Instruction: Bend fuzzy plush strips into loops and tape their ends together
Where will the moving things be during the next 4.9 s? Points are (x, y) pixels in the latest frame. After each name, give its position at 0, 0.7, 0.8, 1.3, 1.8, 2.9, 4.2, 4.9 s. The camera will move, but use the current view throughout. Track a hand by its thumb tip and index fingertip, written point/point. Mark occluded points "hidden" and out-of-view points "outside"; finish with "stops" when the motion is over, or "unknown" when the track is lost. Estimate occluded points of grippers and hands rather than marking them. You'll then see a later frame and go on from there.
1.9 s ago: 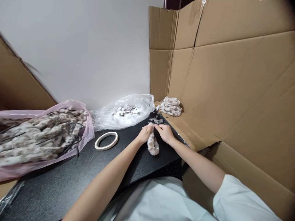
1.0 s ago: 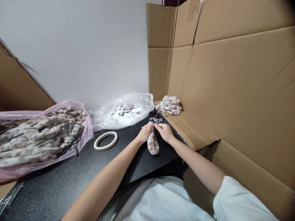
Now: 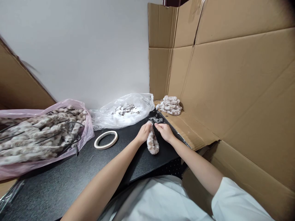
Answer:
pink thread snips: (157, 125) (157, 125) (157, 125) (157, 126) (161, 123) (165, 124) (155, 128) (157, 126)

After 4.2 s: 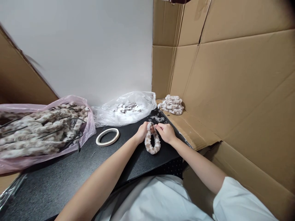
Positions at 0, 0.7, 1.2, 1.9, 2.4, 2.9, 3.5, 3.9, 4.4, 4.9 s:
fuzzy white and brown plush strip: (152, 141) (153, 140) (150, 142) (145, 147) (137, 148) (132, 150) stops
pink thread snips: (157, 126) (158, 125) (164, 122) (175, 120) (177, 123) stops
right hand: (155, 125)/(160, 133) (156, 124)/(161, 133) (161, 120)/(163, 127) (173, 120)/(176, 119) (131, 132)/(126, 131) (129, 133)/(129, 132) (127, 135)/(130, 133) (127, 136)/(129, 133) (128, 136)/(128, 135) (128, 134)/(129, 133)

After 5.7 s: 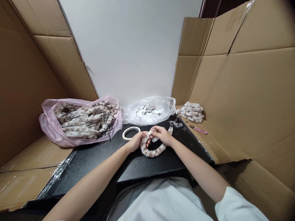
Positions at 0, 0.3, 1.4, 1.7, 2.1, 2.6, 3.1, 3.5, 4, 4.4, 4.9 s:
left hand: (148, 135)/(151, 139) (150, 135)/(147, 140) (144, 127)/(146, 128) (141, 124)/(144, 128) (144, 127)/(147, 125) (146, 133)/(149, 127) (149, 132)/(144, 126) (148, 133)/(147, 126) (148, 134)/(145, 132) (149, 133)/(147, 135) (151, 132)/(148, 131)
right hand: (150, 133)/(150, 132) (150, 134)/(151, 133) (168, 129)/(169, 130) (163, 124)/(161, 124) (159, 124)/(155, 123) (151, 134)/(154, 133) (152, 132)/(155, 132) (153, 130)/(154, 129) (154, 126)/(156, 128) stops

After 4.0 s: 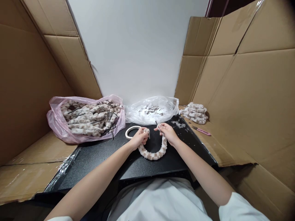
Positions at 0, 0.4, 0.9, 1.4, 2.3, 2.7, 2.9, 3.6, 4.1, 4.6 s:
left hand: (150, 133)/(147, 131) (152, 132)/(150, 134) (153, 132)/(150, 130) (154, 132)/(153, 130) (153, 132)/(154, 129) (155, 134)/(155, 133) (154, 134)/(155, 133) (149, 135)/(149, 135) (150, 137)/(150, 137) (148, 133)/(147, 133)
right hand: (157, 126)/(158, 127) (155, 127)/(157, 128) (156, 127)/(158, 127) (157, 131)/(157, 131) (155, 132)/(154, 131) (154, 133)/(156, 132) (153, 132)/(158, 131) (152, 137)/(151, 133) (152, 138)/(153, 136) (151, 137)/(151, 133)

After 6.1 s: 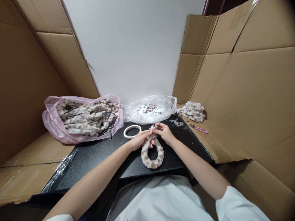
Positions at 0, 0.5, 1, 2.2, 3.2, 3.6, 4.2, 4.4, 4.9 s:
fuzzy white and brown plush strip: (153, 151) (152, 142) (156, 138) (155, 139) (157, 141) (157, 141) (172, 137) (172, 136) (172, 139)
pink thread snips: (199, 129) (199, 129) (199, 129) (199, 129) (199, 129) (202, 126) (198, 122) (194, 125) (185, 128)
left hand: (154, 132)/(155, 134) (147, 125)/(150, 128) (146, 125)/(149, 127) (149, 128)/(153, 130) (152, 132)/(153, 136) (154, 133)/(153, 135) (174, 124)/(172, 128) (172, 125)/(170, 129) (174, 127)/(171, 131)
right hand: (152, 130)/(154, 127) (153, 132)/(154, 130) (156, 127)/(155, 128) (157, 126)/(156, 127) (185, 123)/(187, 122) (196, 126)/(197, 128) (182, 122)/(178, 127) (180, 125)/(177, 130) (175, 128)/(176, 133)

